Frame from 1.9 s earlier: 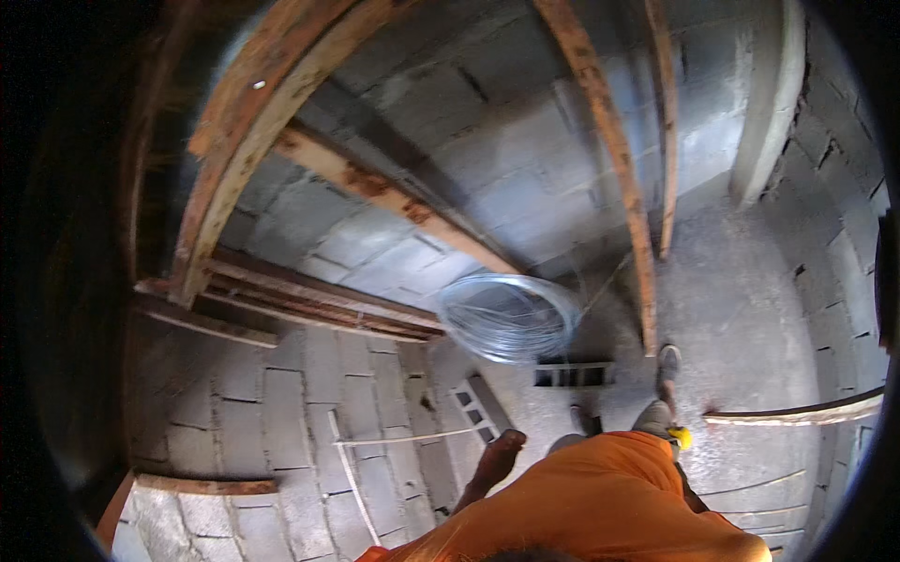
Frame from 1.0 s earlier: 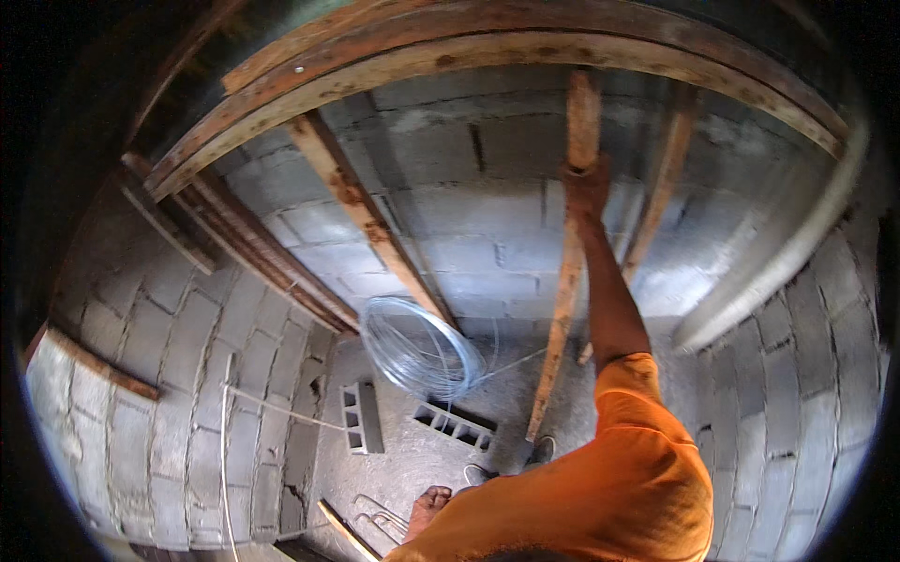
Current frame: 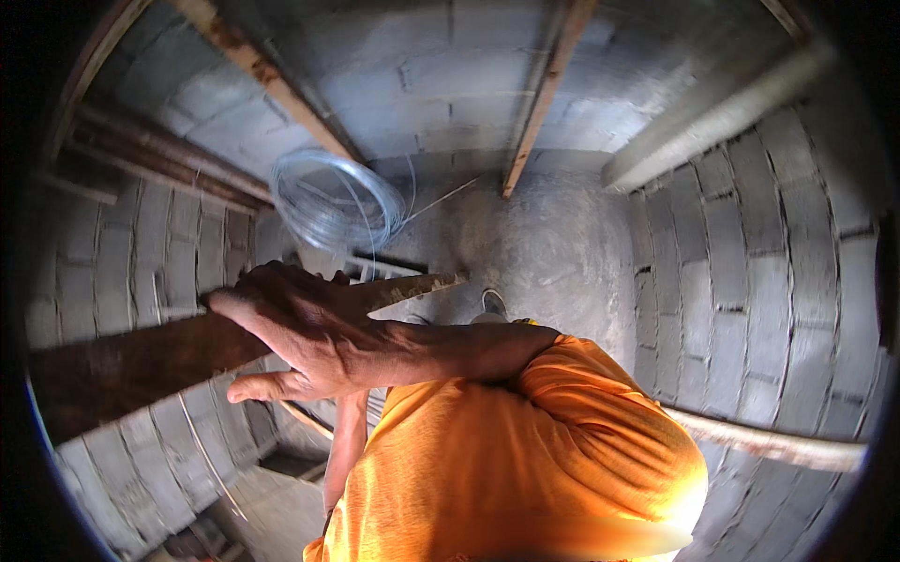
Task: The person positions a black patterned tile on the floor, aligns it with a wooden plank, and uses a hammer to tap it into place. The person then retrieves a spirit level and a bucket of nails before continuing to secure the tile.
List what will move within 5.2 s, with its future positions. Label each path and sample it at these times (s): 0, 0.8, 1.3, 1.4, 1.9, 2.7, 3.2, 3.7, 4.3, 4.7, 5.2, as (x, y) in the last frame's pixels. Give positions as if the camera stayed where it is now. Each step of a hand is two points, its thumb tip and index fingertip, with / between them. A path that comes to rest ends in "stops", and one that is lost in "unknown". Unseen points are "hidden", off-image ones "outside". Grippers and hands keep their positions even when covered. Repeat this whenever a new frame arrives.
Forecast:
long wooden plank: (359, 299) (343, 414) outside outside outside outside outside outside outside outside outside
left hand: (364, 315)/(334, 291) (464, 474)/(453, 471) (460, 534)/(455, 531) (468, 540)/(466, 538) (480, 530)/(487, 525) (499, 560)/(503, 553) outside outside outside outside outside
right hand: (244, 402)/(216, 302) (309, 507)/(236, 425) outside outside outside outside outside outside outside outside outside

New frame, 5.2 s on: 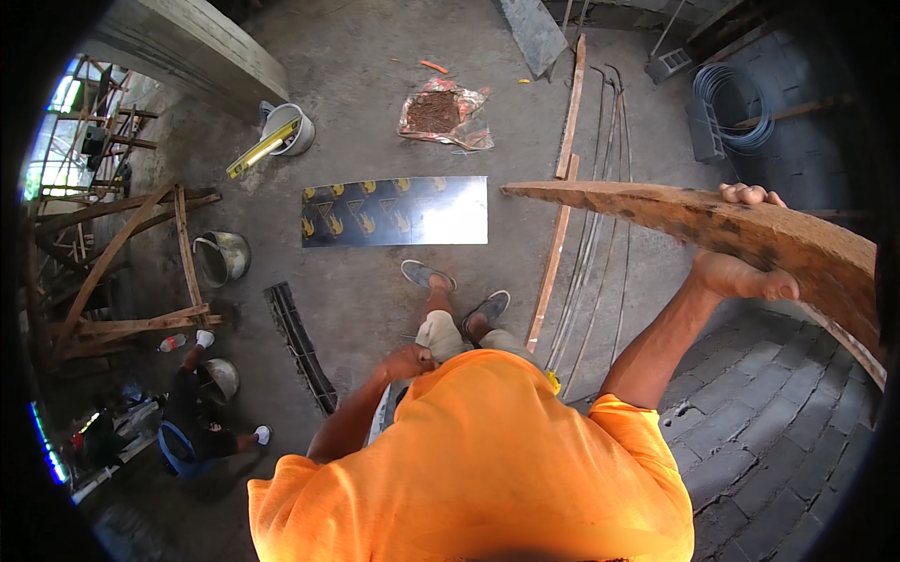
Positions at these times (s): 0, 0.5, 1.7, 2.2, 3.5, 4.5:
long wooden plank: (675, 211) (625, 232) (516, 211) (586, 225) (383, 269) (383, 269)
left hand: (435, 366)/(424, 368) (542, 389)/(537, 379) (398, 358)/(385, 356) (440, 329)/(431, 311) (383, 283)/(376, 265) (370, 270)/(373, 277)
right hand: (791, 310)/(770, 188) (775, 319)/(760, 194) (737, 351)/(736, 207) (713, 328)/(719, 182) (517, 275)/(512, 288) (540, 186)/(535, 192)

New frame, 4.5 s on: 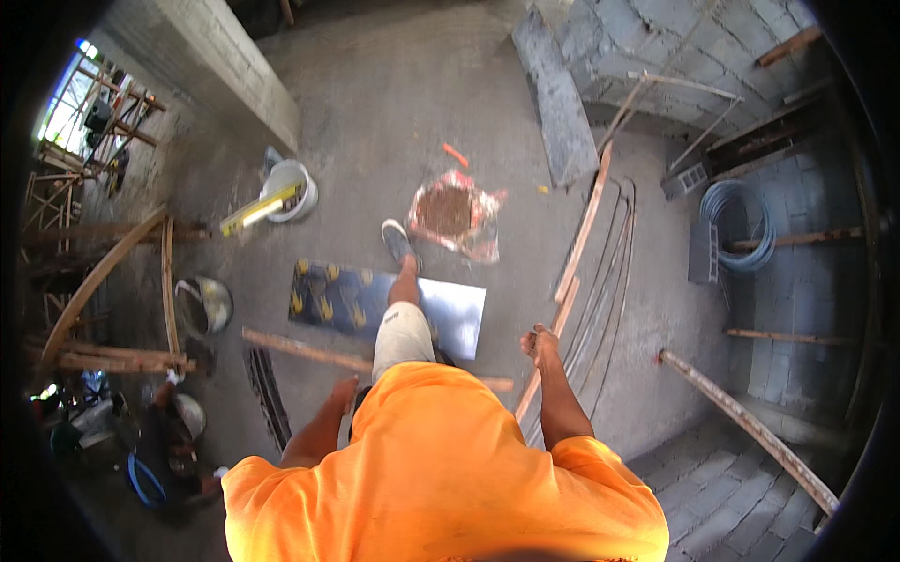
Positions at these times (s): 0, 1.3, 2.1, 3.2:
left hand: (356, 375)/(358, 379) (379, 44)/(378, 47) outside outside
right hand: (537, 326)/(531, 329) outside outside outside

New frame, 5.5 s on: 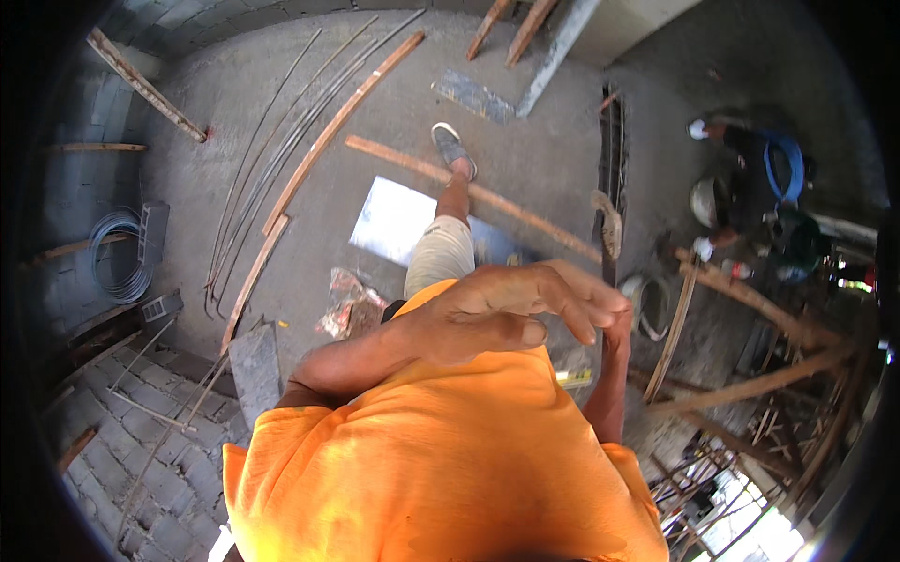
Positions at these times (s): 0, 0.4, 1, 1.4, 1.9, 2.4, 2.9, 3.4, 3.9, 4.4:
black panel with yellow crocodile print: (422, 232) (422, 232) (422, 232) (422, 232) (422, 232) (422, 232) (422, 232) (422, 232) (422, 232) (445, 244)
hand saw with wooden handle: (609, 250) (571, 119) (500, 28) outside (403, 52) (384, 66) (351, 87) (290, 102) (315, 100) hidden
left hand: (540, 336)/(579, 349) (529, 36)/(544, 37) outside (405, 79)/(406, 90) (481, 116)/(499, 128) (480, 82)/(494, 82) (472, 57)/(480, 62) (441, 181)/(444, 188) (423, 223)/(427, 227) (455, 214)/(459, 228)
right hand: (602, 288)/(601, 303) (576, 173)/(577, 183) (523, 64)/(529, 68) (465, 6)/(479, 4) (428, 39)/(427, 33) (401, 46)/(397, 51) (351, 67)/(355, 61) (301, 94)/(303, 88) (337, 89)/(329, 86) (332, 224)/(328, 228)

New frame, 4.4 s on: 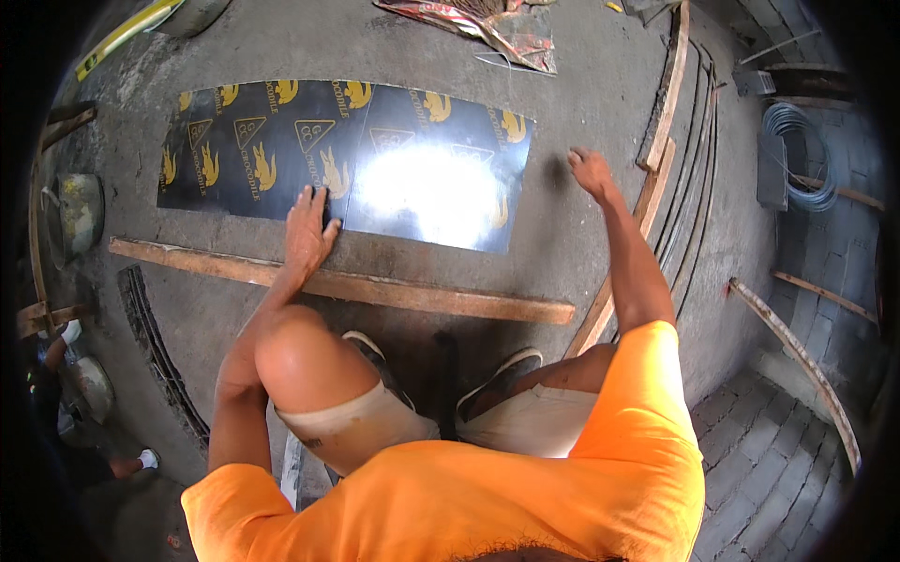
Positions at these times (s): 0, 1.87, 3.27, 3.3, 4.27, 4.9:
black panel with yellow crocodile print: (342, 157) (394, 132) (395, 214) (397, 211) hidden (396, 194)
left hand: (335, 222)/(320, 196) (251, 189)/(270, 178) (328, 273)/(331, 282) (330, 273)/(333, 280) unknown
right hand: (572, 157)/(574, 151) (599, 108)/(589, 109) (575, 275)/(577, 278) (579, 270)/(579, 277) (871, 303)/(842, 153) (582, 236)/(577, 235)

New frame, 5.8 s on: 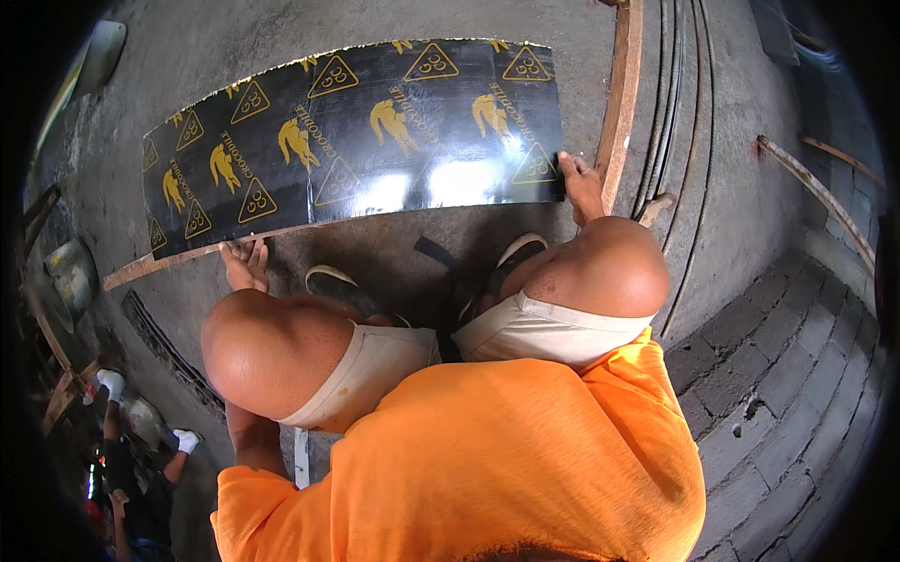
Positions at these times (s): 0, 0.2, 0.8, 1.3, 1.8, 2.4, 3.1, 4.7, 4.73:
long wooden plank: (288, 232) (279, 232) (261, 225) (258, 215) (306, 179) (277, 180) (332, 175) hidden hidden
black panel with yellow crocodile print: (349, 138) (345, 135) (321, 131) (323, 125) (347, 106) (322, 104) (346, 105) (412, 92) (412, 92)
left hand: (224, 243)/(244, 240) (231, 235)/(243, 237) (225, 214)/(232, 221) (223, 209)/(228, 206) (208, 190)/(180, 190) (163, 205)/(160, 201) (149, 216)/(150, 220) (434, 180)/(449, 136) (434, 180)/(450, 136)
right hand: (561, 157)/(562, 160) (553, 153)/(554, 159) (568, 152)/(579, 163) (559, 149)/(574, 157) (560, 164)/(563, 154) (563, 176)/(576, 157) (560, 170)/(568, 159) (536, 173)/(551, 164) (536, 172)/(551, 164)

